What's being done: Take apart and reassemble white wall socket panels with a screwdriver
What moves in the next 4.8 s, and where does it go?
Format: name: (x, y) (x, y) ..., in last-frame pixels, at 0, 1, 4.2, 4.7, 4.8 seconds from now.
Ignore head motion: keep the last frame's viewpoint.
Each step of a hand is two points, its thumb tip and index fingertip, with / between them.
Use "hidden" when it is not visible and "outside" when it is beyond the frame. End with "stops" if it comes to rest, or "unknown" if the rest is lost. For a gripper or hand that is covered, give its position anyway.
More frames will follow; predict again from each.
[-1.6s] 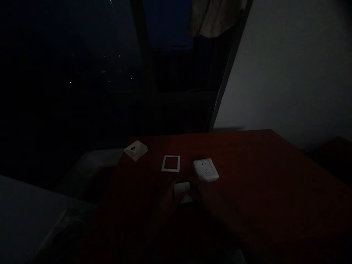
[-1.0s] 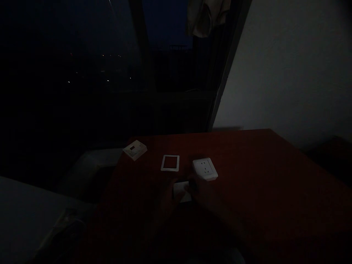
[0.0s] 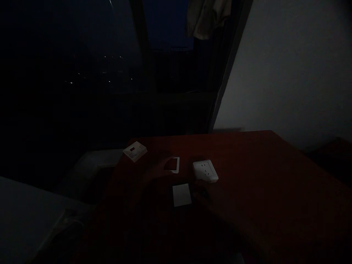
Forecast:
white rocker switch panel: (182, 195) (182, 196) hidden (127, 172) (127, 172)
thin white switch cover frame: (171, 165) (183, 194) hidden (127, 172) (127, 172)
green-handled screwdriver: hidden hidden (235, 178) (231, 172) (233, 180)
left hand: (171, 173)/(176, 156) (184, 210)/(188, 181) unknown
right hand: (196, 194)/(191, 186) (195, 191)/(190, 188) (227, 171)/(221, 157) (247, 174)/(241, 170) (246, 185)/(237, 178)

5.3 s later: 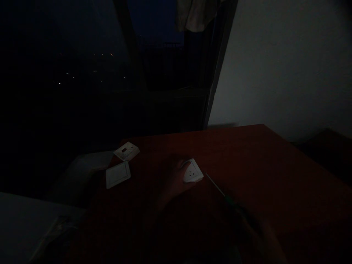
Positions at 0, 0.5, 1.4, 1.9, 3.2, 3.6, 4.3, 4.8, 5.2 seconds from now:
white five-hole socket panel: (191, 171) (188, 173) (188, 173) (187, 172) (192, 179) stops
white socket cover frame: (191, 170) (188, 173) (187, 172) (186, 172) (180, 167) (168, 162) (171, 167) stops
green-handled screwdriver: (230, 201) (221, 209) (219, 208) (215, 209) (221, 199) (219, 199) (220, 199) (220, 198) (227, 190)
left hand: (195, 184)/(192, 163) (192, 185)/(189, 165) (190, 184)/(189, 165) (189, 183)/(187, 163) (184, 176)/(181, 158) (170, 169)/(168, 153) (173, 176)/(177, 164) (173, 172)/(182, 163) (200, 193)/(195, 170)
right hand: (237, 212)/(230, 203) (227, 220)/(220, 204) (228, 226)/(220, 207) (220, 219)/(218, 212) (224, 203)/(220, 200) (224, 202)/(218, 200) (224, 203)/(218, 200) (225, 203)/(220, 199) (236, 201)/(231, 192)

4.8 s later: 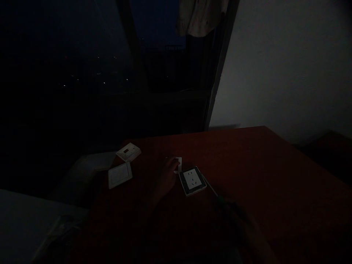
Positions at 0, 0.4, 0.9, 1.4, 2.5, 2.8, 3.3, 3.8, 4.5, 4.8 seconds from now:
white five-hole socket panel: (193, 180) (193, 182) (193, 187) stops
green-handled screwdriver: (221, 199) (228, 192) (226, 178) (218, 174) (207, 168) stops
left hand: (174, 172)/(183, 164) (201, 194)/(196, 171) (200, 202)/(193, 176) stops
right hand: (226, 204)/(221, 201) (237, 203)/(232, 194) (233, 174)/(234, 166) (218, 171)/(221, 164) (209, 165)/(206, 153) (212, 166)/(203, 154) (213, 167)/(206, 155) (213, 167)/(205, 154) (215, 167)/(205, 151) (210, 165)/(205, 155)

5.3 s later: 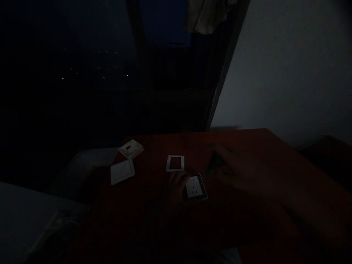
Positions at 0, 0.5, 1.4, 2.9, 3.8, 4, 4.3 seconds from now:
right hand: (216, 167)/(208, 153) (217, 167)/(210, 153) (215, 163)/(214, 156) (217, 169)/(204, 150) (216, 176)/(201, 152) (211, 161)/(210, 148) (213, 166)/(206, 146)

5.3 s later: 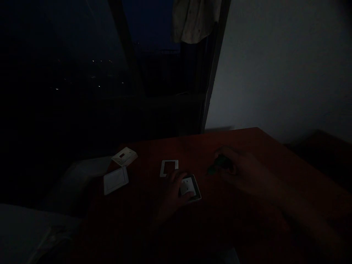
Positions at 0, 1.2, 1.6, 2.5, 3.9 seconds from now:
green-handled screwdriver: (215, 168) (225, 181) (212, 174) (193, 171) (184, 173)
left hand: (191, 194)/(189, 176) (191, 184)/(194, 185) (146, 199)/(151, 195) (179, 203)/(175, 182) (187, 202)/(181, 178)
right hand: (222, 169)/(214, 162) (232, 182)/(225, 174) (218, 173)/(215, 166) (194, 173)/(190, 167) (178, 164)/(187, 161)

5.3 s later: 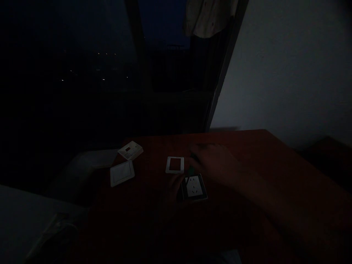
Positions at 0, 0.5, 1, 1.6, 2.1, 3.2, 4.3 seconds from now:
right hand: (191, 160)/(190, 155) (193, 166)/(189, 156) (195, 169)/(189, 156) (193, 164)/(194, 157) (195, 167)/(192, 157) (189, 165)/(187, 156) (189, 170)/(183, 156)

